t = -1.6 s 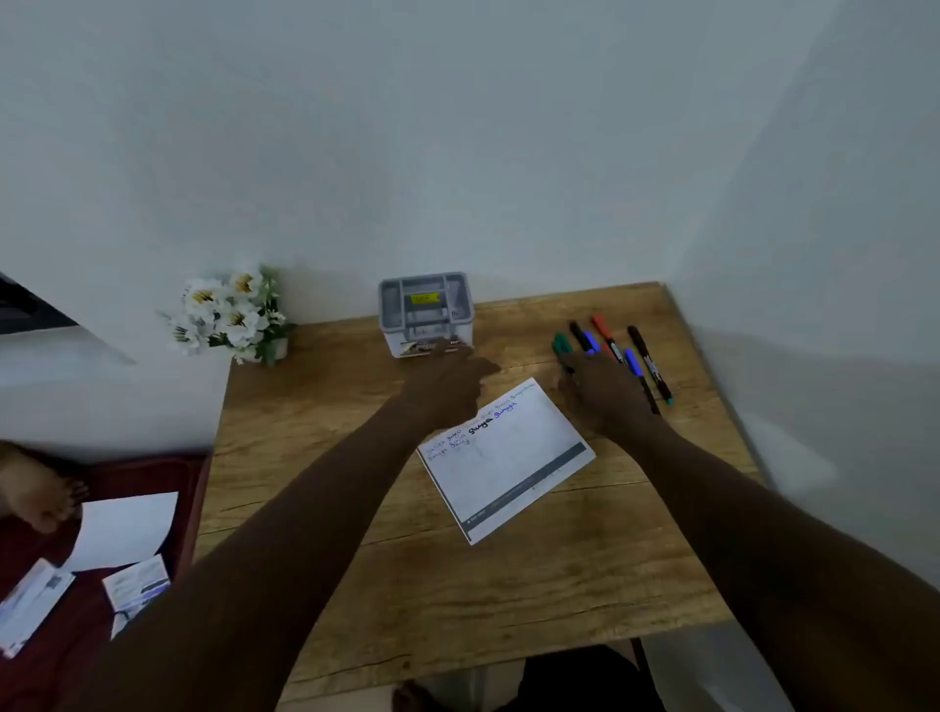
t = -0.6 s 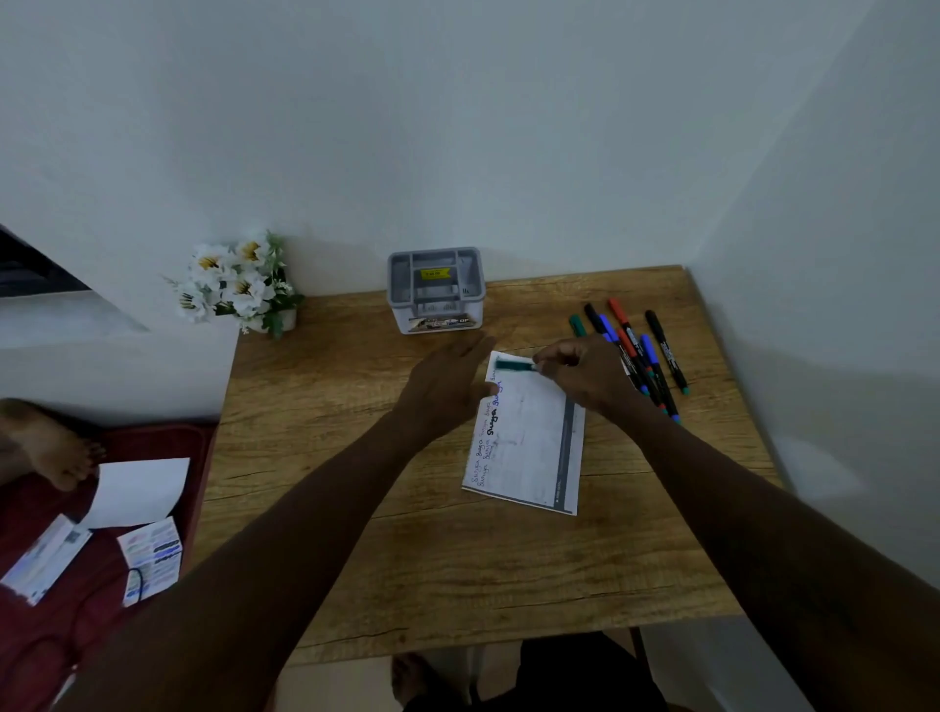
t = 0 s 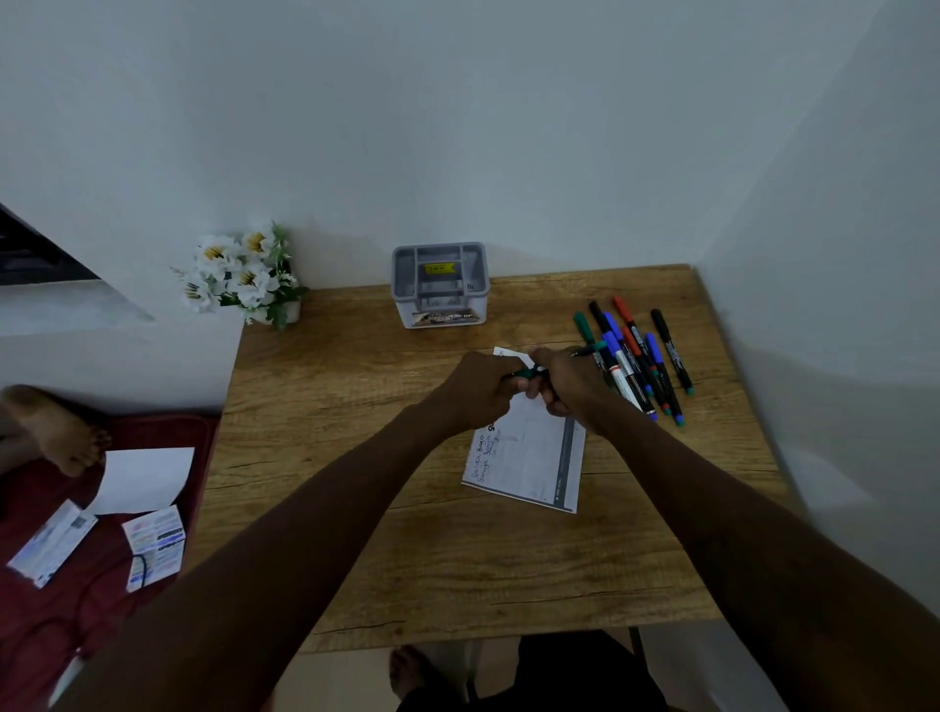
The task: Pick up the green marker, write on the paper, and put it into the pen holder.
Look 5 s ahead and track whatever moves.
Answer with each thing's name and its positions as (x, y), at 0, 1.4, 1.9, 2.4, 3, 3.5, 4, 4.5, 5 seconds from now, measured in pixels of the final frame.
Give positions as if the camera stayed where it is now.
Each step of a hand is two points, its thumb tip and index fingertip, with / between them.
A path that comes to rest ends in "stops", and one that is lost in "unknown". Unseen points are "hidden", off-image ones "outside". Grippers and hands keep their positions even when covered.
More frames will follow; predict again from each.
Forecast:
green-capped marker: (554, 364) (547, 340) (541, 337) (540, 341) (542, 338) (542, 335) (544, 335) (558, 326) (535, 352)
left hand: (513, 382)/(515, 391) (498, 409)/(489, 375) (503, 413)/(493, 375) (500, 413)/(485, 383) (500, 412)/(489, 385) (503, 418)/(486, 392) (497, 411)/(484, 383) (483, 379)/(500, 385) (483, 378)/(479, 362)
right hand: (533, 348)/(531, 382) (517, 362)/(521, 369) (516, 362)/(519, 367) (519, 366)/(520, 375) (518, 363)/(521, 371) (520, 358)/(521, 366) (523, 356)/(525, 367) (530, 343)/(530, 353) (530, 335)/(511, 354)

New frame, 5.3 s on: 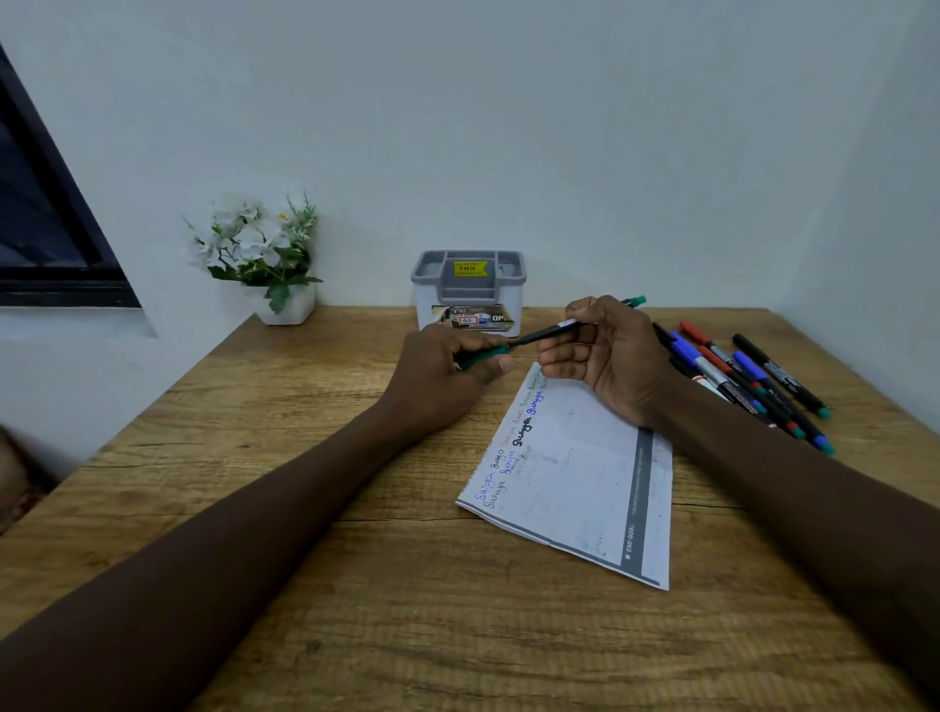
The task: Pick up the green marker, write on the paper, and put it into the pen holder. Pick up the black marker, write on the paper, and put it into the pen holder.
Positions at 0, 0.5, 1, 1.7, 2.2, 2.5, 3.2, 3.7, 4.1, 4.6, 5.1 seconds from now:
green-capped marker: (567, 326) (525, 348) (511, 345) (559, 196) (510, 238) (518, 247) stops
green-capped marker: hidden hidden hidden hidden hidden hidden (671, 370) (572, 344) (562, 320) (607, 343) (603, 417)
left hand: (507, 357)/(505, 338) (501, 363)/(502, 339) (502, 359)/(496, 335) (523, 400)/(529, 383) (523, 400)/(530, 382) (524, 397)/(529, 378) (530, 417)/(542, 396) (525, 360)/(526, 313) (522, 335)/(521, 362) (549, 363)/(501, 411) (510, 453)/(529, 416)
right hand: (574, 317)/(563, 327) (536, 349)/(533, 346) (516, 346)/(516, 342) (553, 213)/(589, 150) (510, 250)/(520, 198) (537, 252)/(534, 239) (652, 361)/(679, 331) (561, 344)/(558, 344) (523, 299)/(546, 360) (552, 340)/(546, 379) (559, 472)/(555, 468)

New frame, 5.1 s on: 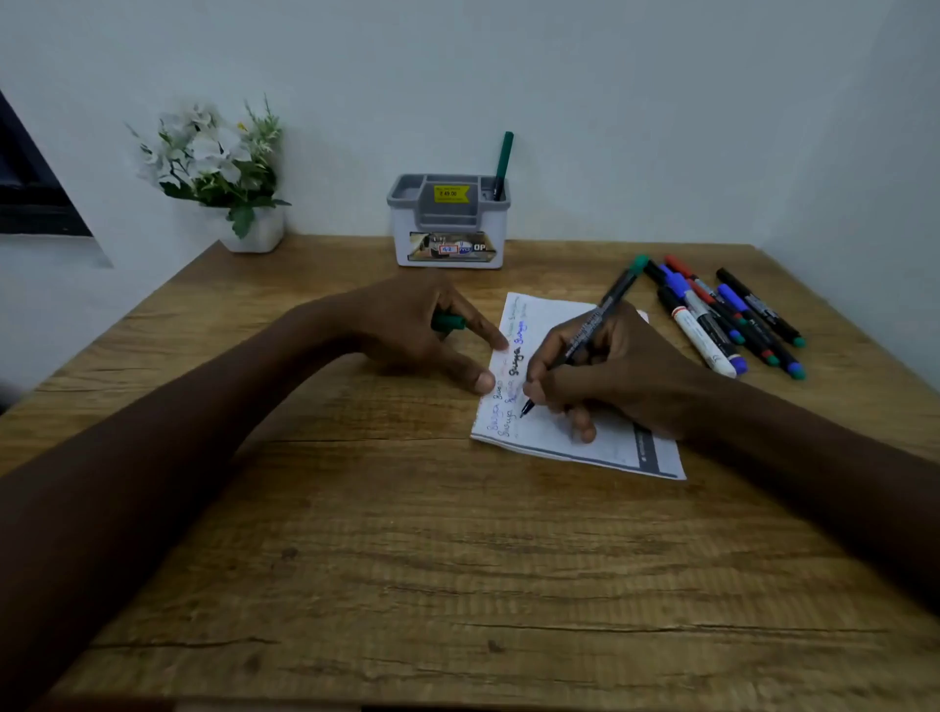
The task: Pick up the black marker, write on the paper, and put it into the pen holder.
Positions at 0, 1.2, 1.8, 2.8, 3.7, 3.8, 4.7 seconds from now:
green-capped marker: (586, 335) (577, 340) (575, 333) (578, 322) (580, 296) (566, 301) (523, 291)
left hand: (489, 378)/(510, 343) (489, 387)/(515, 335) (486, 389)/(513, 335) (490, 393)/(513, 341) (496, 324)/(502, 326) (500, 326)/(511, 320) (504, 300)/(492, 237)
right hand: (539, 394)/(534, 391) (529, 399)/(534, 401) (533, 391)/(533, 394) (530, 377)/(536, 384) (587, 284)/(551, 298) (586, 295)/(558, 300) (533, 298)/(519, 294)

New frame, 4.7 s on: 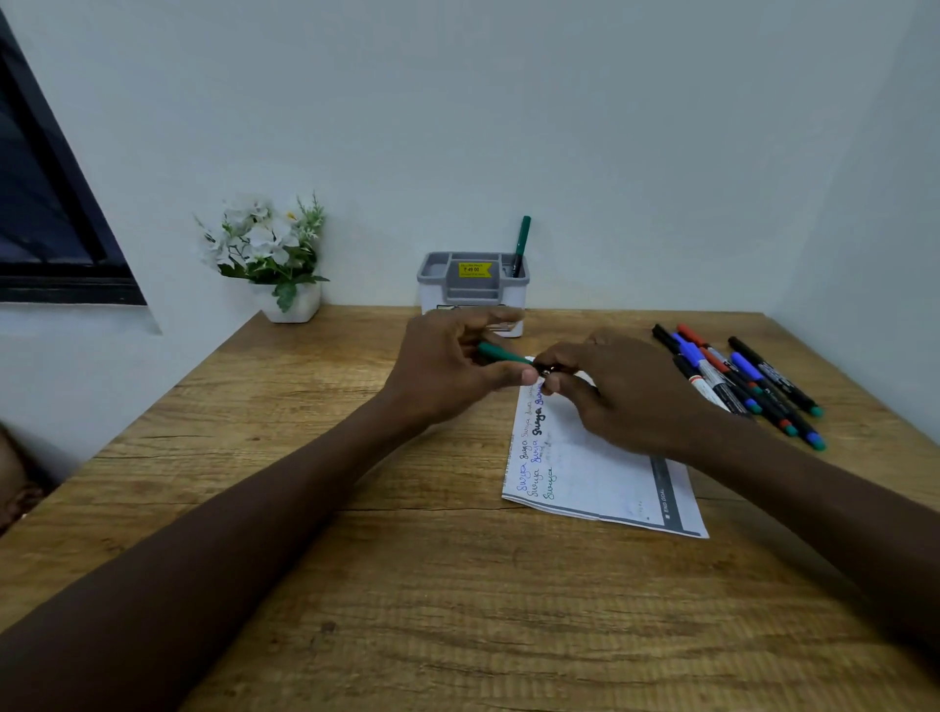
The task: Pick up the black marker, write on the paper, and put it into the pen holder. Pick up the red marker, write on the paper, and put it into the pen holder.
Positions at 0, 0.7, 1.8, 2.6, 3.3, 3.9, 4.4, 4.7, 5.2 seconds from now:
green-capped marker: (546, 368) (536, 218) (523, 249) stops
red-capped marker: (714, 355) (714, 355) (714, 355) (714, 355) (714, 355) (708, 349) (587, 370) (547, 327) (586, 366)
left hand: (528, 372)/(515, 314) (527, 404)/(532, 388) (528, 408)/(535, 392) (530, 412)/(538, 393) (525, 413)/(536, 393) (527, 414)/(537, 395) (525, 368)/(535, 318) (520, 348)/(506, 375) (534, 364)/(506, 409)
right hand: (555, 369)/(541, 366) (524, 242)/(553, 168) (617, 314)/(621, 315) (696, 349)/(737, 340) (689, 338)/(723, 339) (671, 323)/(707, 339) (540, 347)/(557, 358) (622, 249)/(544, 325) (534, 344)/(537, 406)

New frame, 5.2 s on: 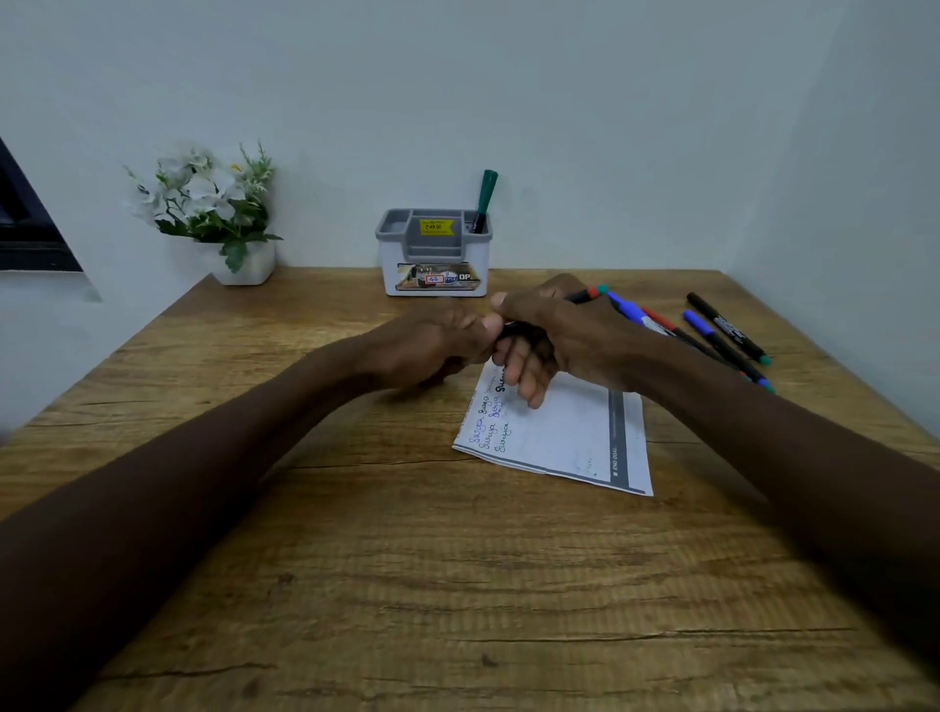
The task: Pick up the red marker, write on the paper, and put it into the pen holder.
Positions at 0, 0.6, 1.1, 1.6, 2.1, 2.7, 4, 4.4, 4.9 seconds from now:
red-capped marker: (543, 313) (578, 325) (554, 343) (555, 340) (555, 336) (556, 333) (572, 318) (557, 325) (530, 338)
left hand: (495, 318)/(468, 364) (477, 417)/(444, 381) (477, 416)/(447, 387) (476, 415)/(452, 386) (474, 415)/(446, 381) (475, 414)/(447, 385) (486, 355)/(497, 335) (478, 341)/(492, 333) (485, 344)/(494, 329)
right hand: (495, 297)/(498, 359) (529, 375)/(530, 378) (515, 394)/(516, 399) (514, 391)/(518, 396) (514, 387)/(518, 392) (515, 381)/(521, 391) (571, 310)/(549, 315) (547, 321)/(540, 330) (524, 336)/(519, 342)

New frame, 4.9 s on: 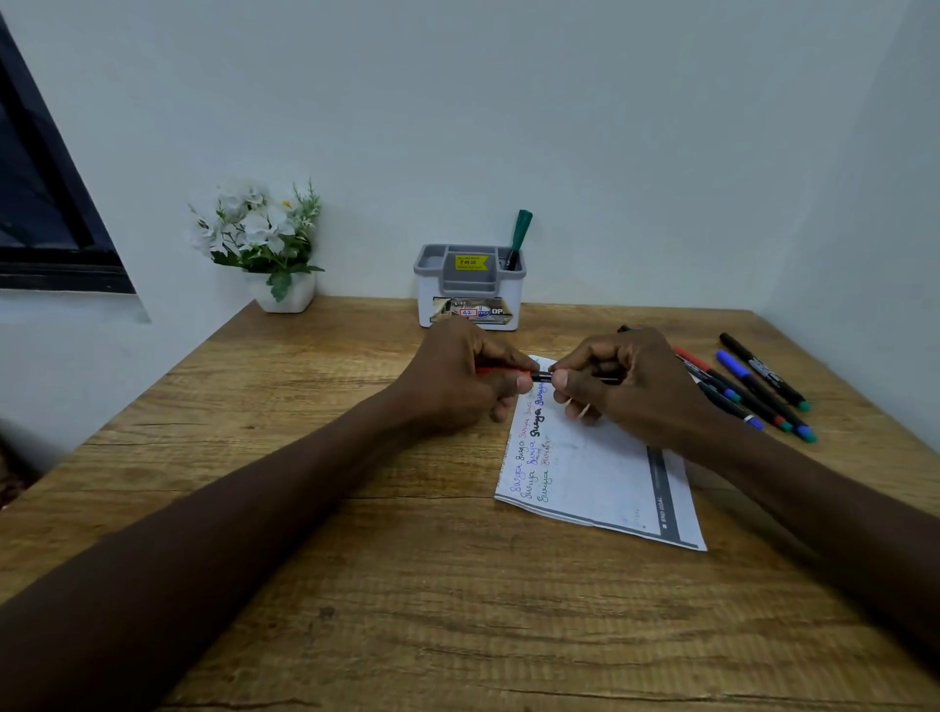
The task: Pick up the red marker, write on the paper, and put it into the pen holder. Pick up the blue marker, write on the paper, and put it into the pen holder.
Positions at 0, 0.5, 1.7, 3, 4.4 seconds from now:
red-capped marker: (566, 376) (568, 252) (522, 248) stops
blue-capped marker: hidden hidden hidden (692, 371) (594, 348)
left hand: (519, 380)/(529, 365) (501, 361)/(497, 327) (517, 393)/(517, 370) (529, 404)/(532, 384) (520, 361)/(510, 397)
right hand: (560, 374)/(554, 379) (571, 266)/(571, 225) (564, 258)/(558, 245) (666, 347)/(688, 343) (546, 334)/(555, 388)

